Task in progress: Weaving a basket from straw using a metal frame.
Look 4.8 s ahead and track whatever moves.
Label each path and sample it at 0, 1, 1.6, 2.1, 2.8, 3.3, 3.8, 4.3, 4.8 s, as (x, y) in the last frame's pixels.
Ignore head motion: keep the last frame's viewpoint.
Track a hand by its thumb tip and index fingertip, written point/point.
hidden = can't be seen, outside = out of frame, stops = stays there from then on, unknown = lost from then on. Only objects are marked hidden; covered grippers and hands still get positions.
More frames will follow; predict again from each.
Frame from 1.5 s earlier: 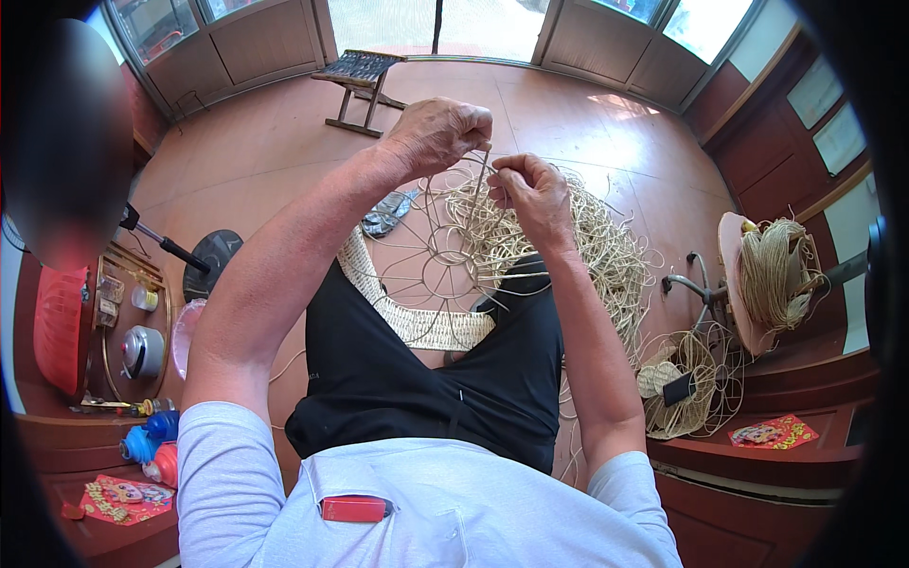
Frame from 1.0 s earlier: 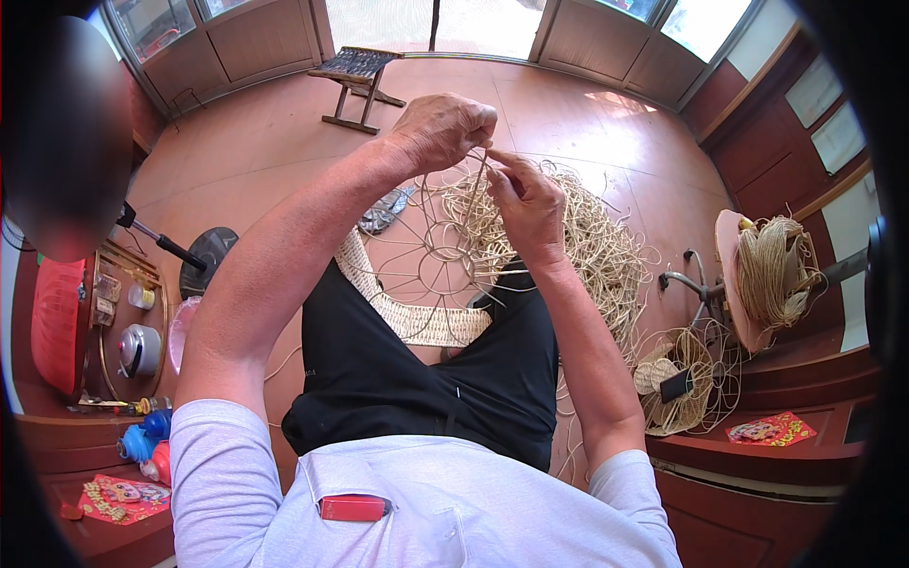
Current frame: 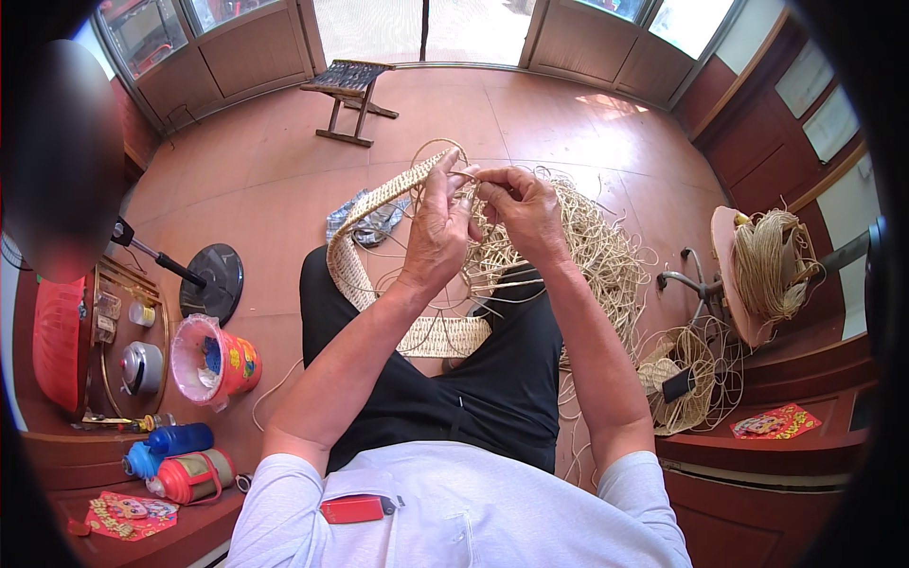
long straw strand: (433, 142) (469, 193) (281, 274) (343, 319) (436, 178) (431, 177) (423, 179) (457, 177) (331, 223)
left hand: (467, 199)/(457, 156) (465, 204)/(469, 198) (146, 358)/(160, 367) (138, 337)/(137, 330) (478, 202)/(472, 187) (479, 208)/(470, 214) (470, 217)/(459, 222) (461, 172)/(464, 209) (175, 260)/(191, 273)
right hand: (482, 184)/(476, 178) (474, 209)/(479, 197) (469, 174)/(480, 183) (467, 165)/(460, 179) (474, 186)/(469, 194) (492, 185)/(493, 186) (476, 187)/(468, 188) (474, 199)/(476, 188) (476, 185)/(479, 181)

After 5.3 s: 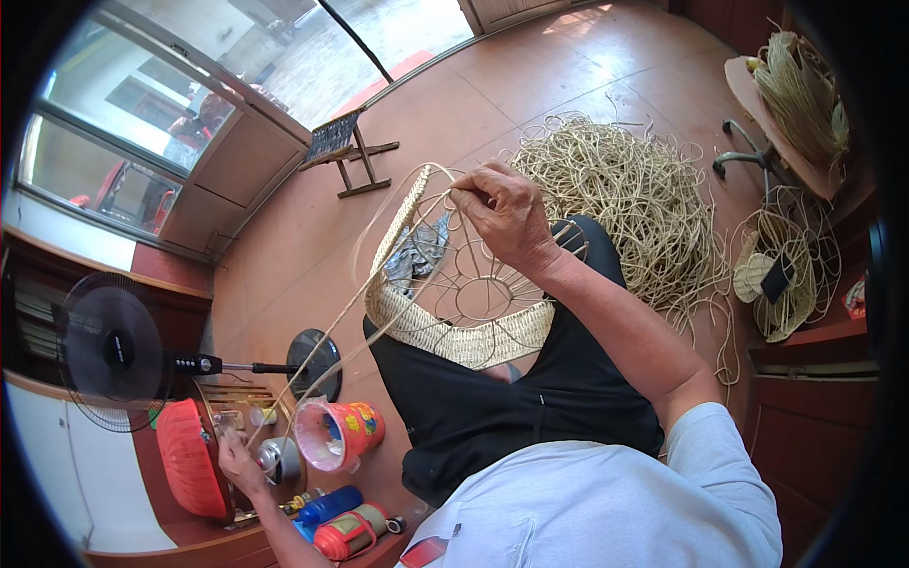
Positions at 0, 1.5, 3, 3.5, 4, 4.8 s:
long straw strand: (334, 327) (417, 212) (468, 228) (468, 234) (472, 250) (514, 356)
left hand: (227, 431)/(241, 442) (458, 220)/(454, 192) (471, 275)/(471, 266) (473, 278)/(471, 273) (470, 290)/(468, 287) (493, 323)/(496, 319)
right hand: (455, 192)/(460, 193) (465, 187)/(462, 195) (472, 314)/(469, 278) (462, 297)/(459, 286) (491, 320)/(491, 329) (517, 310)/(498, 292)

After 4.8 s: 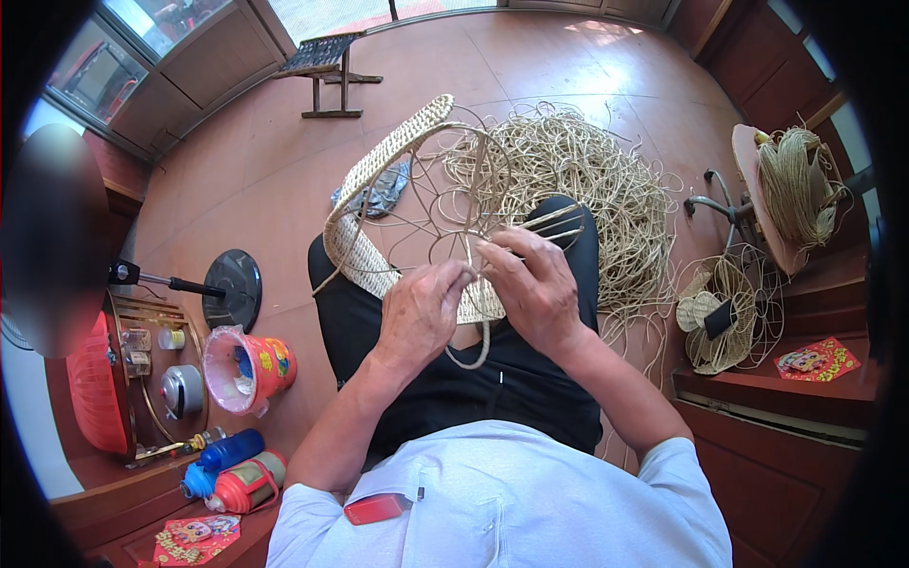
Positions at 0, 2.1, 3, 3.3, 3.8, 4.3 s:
long straw strand: (480, 319) hidden (487, 463) (394, 240) (222, 231) (370, 203)
right hand: (495, 272)/(484, 247) (473, 205)/(466, 197) (478, 219)/(469, 202) (460, 213)/(470, 203) (450, 205)/(461, 197) (460, 208)/(467, 200)

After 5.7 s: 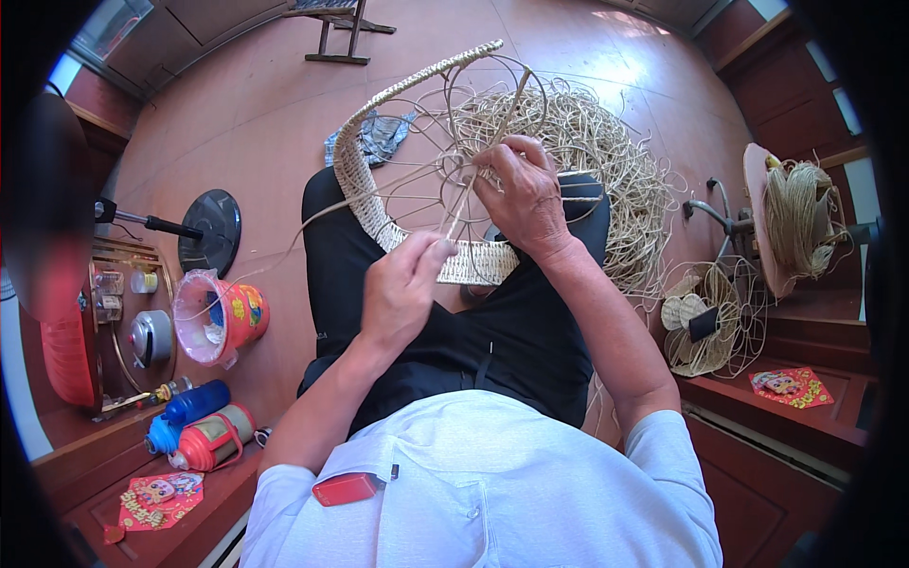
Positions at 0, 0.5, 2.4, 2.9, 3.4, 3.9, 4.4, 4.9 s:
long straw strand: (457, 220) (254, 213) (431, 213) (247, 198) (389, 222) (354, 192) (353, 184) (370, 205)
left hand: (431, 242)/(439, 245) (41, 320)/(48, 322) (377, 273)/(379, 252) unknown
right hand: (479, 176)/(481, 164) (461, 167)/(479, 160) (473, 173)/(483, 158) (468, 166)/(481, 164) (477, 160)/(476, 156) (484, 170)/(482, 158) (493, 171)/(479, 158) (495, 176)/(481, 160)

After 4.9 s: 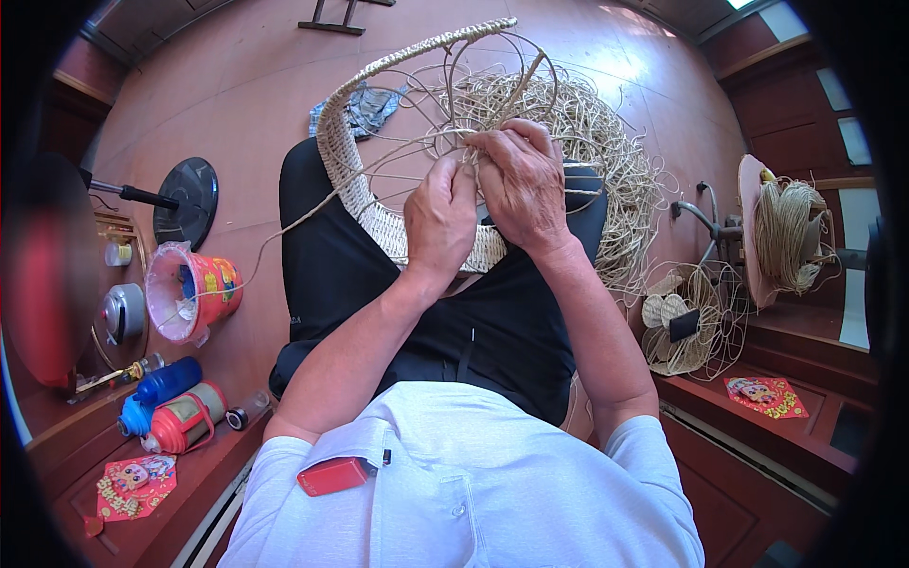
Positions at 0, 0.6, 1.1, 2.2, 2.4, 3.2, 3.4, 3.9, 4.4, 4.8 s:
long straw strand: (348, 182) (437, 184) (211, 189) (470, 93) (482, 76) (487, 74) (488, 73) (479, 75) stops
left hand: (469, 165)/(463, 181) (366, 268)/(367, 274) unknown
right hand: (485, 159)/(472, 141) (457, 155)/(467, 145) (445, 152)/(460, 145) (451, 154)/(470, 146) (452, 157)/(472, 151) (588, 103)/(592, 99) (582, 90)/(583, 85) (555, 63)/(554, 59) (537, 67)/(527, 68) (529, 64)/(523, 69)

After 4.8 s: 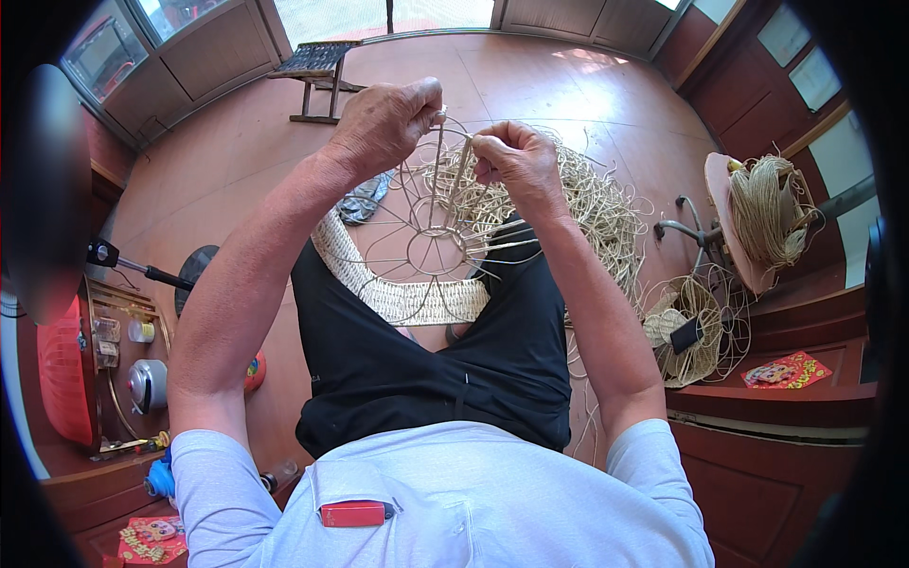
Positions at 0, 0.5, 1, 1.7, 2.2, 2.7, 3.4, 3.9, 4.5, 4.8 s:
wire basket frame with woven straw rim: (422, 236) (422, 236) (422, 235) (416, 229) (421, 228) (417, 225) (410, 226) (426, 221) (427, 222) (434, 220)
long straw strand: (439, 156) (438, 155) (439, 154) (458, 99) (446, 151) (376, 135) (428, 152) (286, 254) (385, 149) (423, 127)
left hand: (442, 112)/(428, 110) (440, 115)/(425, 110) (443, 111)/(430, 105) (469, 76)/(454, 71) (436, 118)/(436, 106) (448, 161)/(443, 152) (415, 161)/(418, 154) (167, 360)/(173, 362) (333, 155)/(325, 126) (423, 98)/(413, 103)
right hand: (476, 136)/(473, 141) (474, 136)/(470, 138) (451, 131)/(459, 130) (446, 132)/(451, 123) (449, 131)/(451, 131) (453, 132)/(453, 135) (446, 147)/(452, 135) (437, 134)/(447, 130) stops

